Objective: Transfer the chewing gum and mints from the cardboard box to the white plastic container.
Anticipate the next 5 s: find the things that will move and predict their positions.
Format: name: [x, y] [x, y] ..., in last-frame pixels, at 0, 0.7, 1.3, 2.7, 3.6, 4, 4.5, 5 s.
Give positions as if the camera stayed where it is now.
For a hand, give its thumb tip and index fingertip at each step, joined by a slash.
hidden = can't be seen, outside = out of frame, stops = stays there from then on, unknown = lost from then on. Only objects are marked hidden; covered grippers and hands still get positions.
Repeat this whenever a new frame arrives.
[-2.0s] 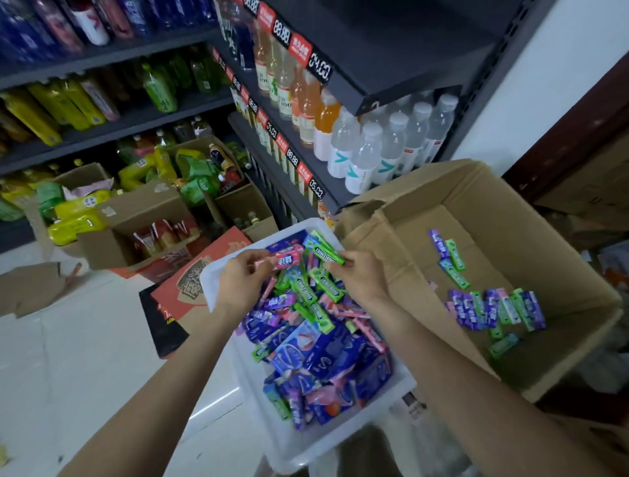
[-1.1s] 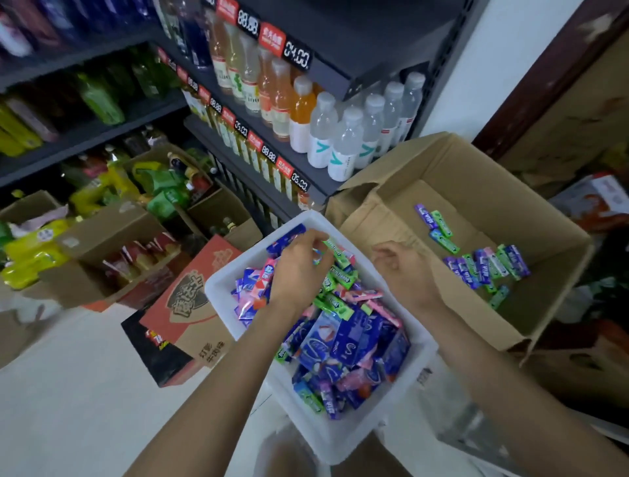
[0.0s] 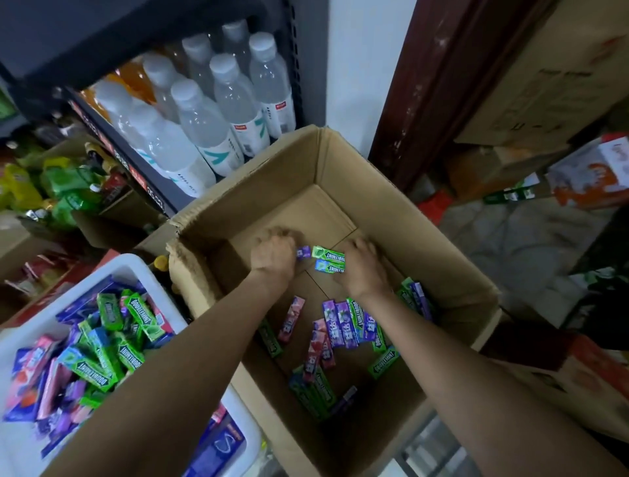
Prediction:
purple gum pack: [303, 253] [267, 243] [31, 388] hidden hidden hidden hidden hidden
pair of green gum packs: [329, 260] [293, 250] [83, 402] hidden hidden hidden hidden hidden
bunch of mostly purple gum packs: hidden hidden hidden [375, 298] [354, 292] [341, 264] [350, 272] [351, 269]
left hand: [293, 251]/[289, 233] [272, 236]/[273, 236] [30, 398]/[28, 377] [335, 337]/[355, 280] [333, 294]/[336, 260] [330, 271]/[326, 250] [325, 267]/[341, 243] [330, 300]/[344, 245]
right hand: [334, 272]/[342, 243] [279, 254]/[291, 255] [77, 421]/[107, 400] [359, 302]/[405, 279] [368, 299]/[388, 285] [354, 277]/[364, 267] [371, 290]/[384, 273] [361, 285]/[380, 266]

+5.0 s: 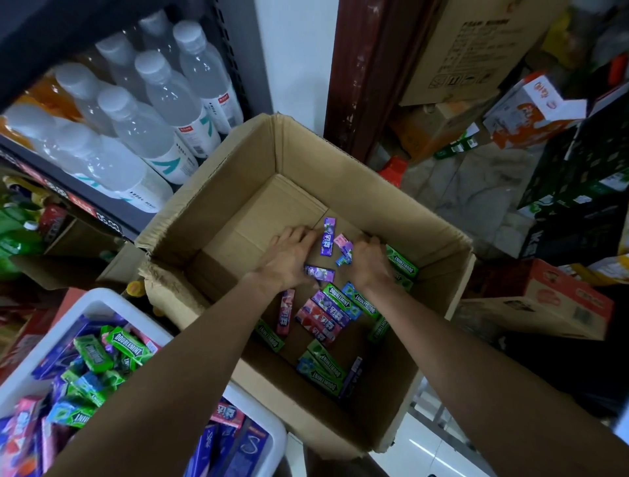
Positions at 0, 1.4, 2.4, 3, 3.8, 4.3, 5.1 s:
bunch of mostly purple gum packs: [331, 250] [308, 243] [161, 442] hidden hidden hidden hidden
bunch of green and blue gum packs: hidden hidden hidden hidden [345, 268] [336, 266] [303, 260]
left hand: [318, 284]/[320, 228] [306, 254]/[306, 249] [120, 455]/[133, 406] [250, 345]/[260, 311] [303, 272]/[312, 244] [304, 264]/[307, 244] [327, 244]/[320, 248]
right hand: [345, 263]/[358, 240] [308, 246]/[303, 236] [179, 474]/[204, 423] [314, 355]/[314, 331] [354, 289]/[356, 254] [348, 279]/[368, 250] [306, 261]/[298, 259]

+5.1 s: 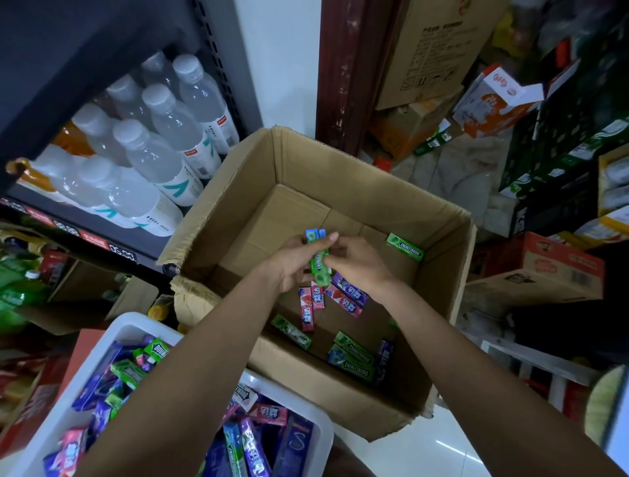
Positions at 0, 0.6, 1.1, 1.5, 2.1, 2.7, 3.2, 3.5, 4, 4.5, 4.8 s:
bunch of green and blue gum packs: [318, 256] [293, 265] [223, 335] [199, 448] hidden hidden hidden hidden hidden hidden hidden
pair of pink and purple gum packs: [346, 294] [339, 274] [298, 301] [263, 435] hidden hidden hidden hidden hidden hidden hidden
bunch of pink and green gum packs: hidden hidden hidden hidden hidden hidden hidden [324, 264] [326, 251] [299, 260] [278, 263]
left hand: [339, 237]/[332, 244] [304, 242]/[306, 247] [239, 304]/[248, 309] [204, 466]/[194, 419] outside [277, 332]/[288, 314] [319, 267]/[302, 247] [323, 264]/[314, 258] [315, 242]/[320, 242] [306, 250]/[305, 248] [284, 249]/[281, 252]
right hand: [323, 255]/[315, 255] [332, 284]/[344, 273] [270, 310]/[281, 301] outside/[258, 425] outside [365, 363]/[360, 333] [367, 259]/[394, 234] [355, 263]/[377, 239] [345, 258]/[351, 251] [314, 255]/[306, 248] [296, 304]/[299, 273]

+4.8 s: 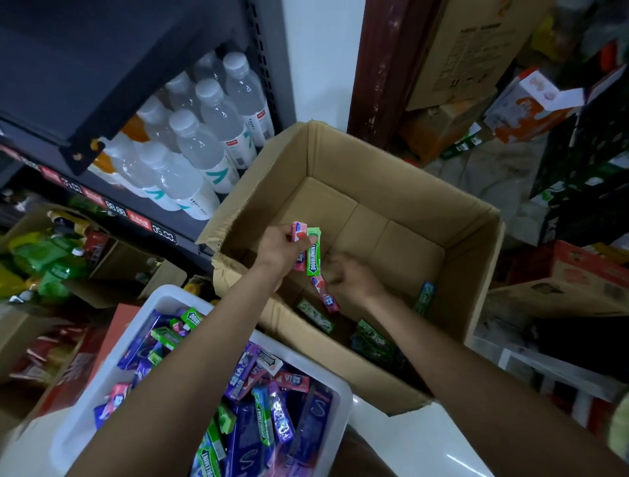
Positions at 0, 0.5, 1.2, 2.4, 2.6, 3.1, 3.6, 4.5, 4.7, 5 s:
large open cardboard box: [356, 261] [356, 261] [356, 261] [356, 261] [356, 261] [360, 250] [363, 245] [365, 246] [370, 252] [365, 254]
bunch of pink and green gum packs: [308, 249] [306, 248] [321, 245] [238, 411] [252, 423] hidden hidden hidden hidden hidden
stack of green Doublemint packs: [371, 342] [371, 342] [371, 342] hidden hidden hidden [373, 339] [351, 325] [334, 295] [267, 347]
left hand: [315, 236]/[312, 238] [312, 234]/[307, 232] [316, 230]/[323, 233] [202, 437]/[181, 400] [207, 430]/[187, 398] [321, 324]/[270, 301] [317, 320]/[258, 299] [317, 317]/[255, 299] [300, 302]/[262, 286] [265, 349]/[259, 339]
right hand: [321, 289]/[325, 261] [332, 281]/[343, 251] [325, 245]/[325, 232] [241, 423]/[243, 371] [250, 411]/[250, 374] [365, 301]/[355, 286] [356, 327]/[347, 314] [339, 317]/[329, 304] [329, 274]/[318, 262] [267, 323]/[257, 306]

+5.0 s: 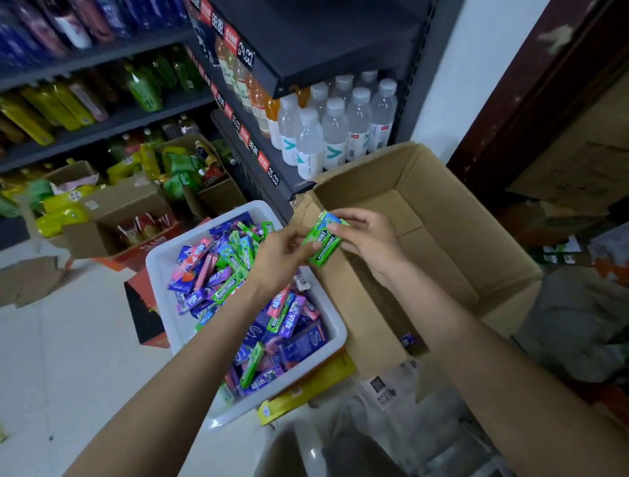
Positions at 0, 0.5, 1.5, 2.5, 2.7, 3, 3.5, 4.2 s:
large open cardboard box: [413, 254] [413, 254] [407, 250] [414, 242] stops
stack of green Doublemint packs: [323, 237] [270, 321] hidden hidden hidden hidden hidden hidden
green and blue gum pack: [438, 320] [438, 320] [438, 320] [439, 315] [443, 310] [407, 312] [406, 320] [401, 321]
dark purple gum pack: [407, 340] [407, 340] [407, 340] [407, 340] [407, 340] [407, 340] [409, 328] [413, 327]
left hand: [319, 243]/[318, 237] [264, 324]/[265, 303] [373, 268]/[344, 238] [367, 247]/[343, 223] stops
right hand: [329, 229]/[328, 217] [303, 318]/[299, 304] [422, 290]/[413, 282] [435, 319]/[432, 317] [416, 312]/[422, 309] [387, 305]/[385, 306] [395, 324]/[388, 313] [404, 324]/[396, 319]

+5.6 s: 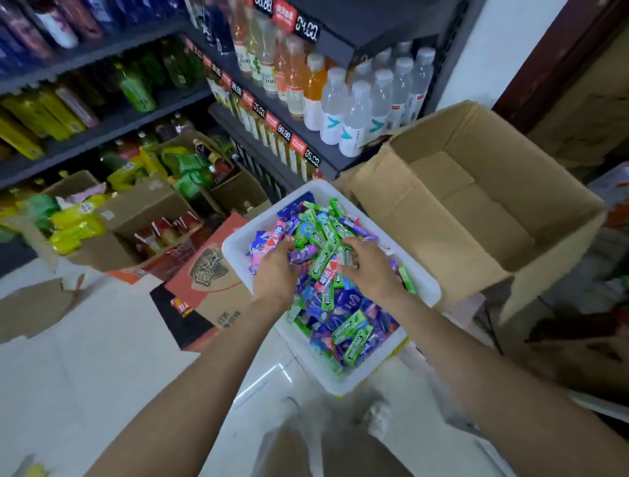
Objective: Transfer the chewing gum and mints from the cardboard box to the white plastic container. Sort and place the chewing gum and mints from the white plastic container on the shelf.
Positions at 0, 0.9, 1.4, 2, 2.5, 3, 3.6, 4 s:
white plastic container: [331, 283] [333, 282] [316, 278] [317, 286] [325, 317] [395, 375] outside outside
left hand: [296, 264]/[292, 244] [274, 308]/[248, 264] [254, 284]/[228, 252] [249, 284]/[232, 276] [247, 310]/[235, 291] [319, 320]/[314, 295] outside outside
right hand: [335, 264]/[340, 239] [330, 272]/[345, 238] [328, 267]/[358, 225] [358, 245]/[374, 253] [387, 286]/[395, 295] [505, 388]/[500, 412] outside outside

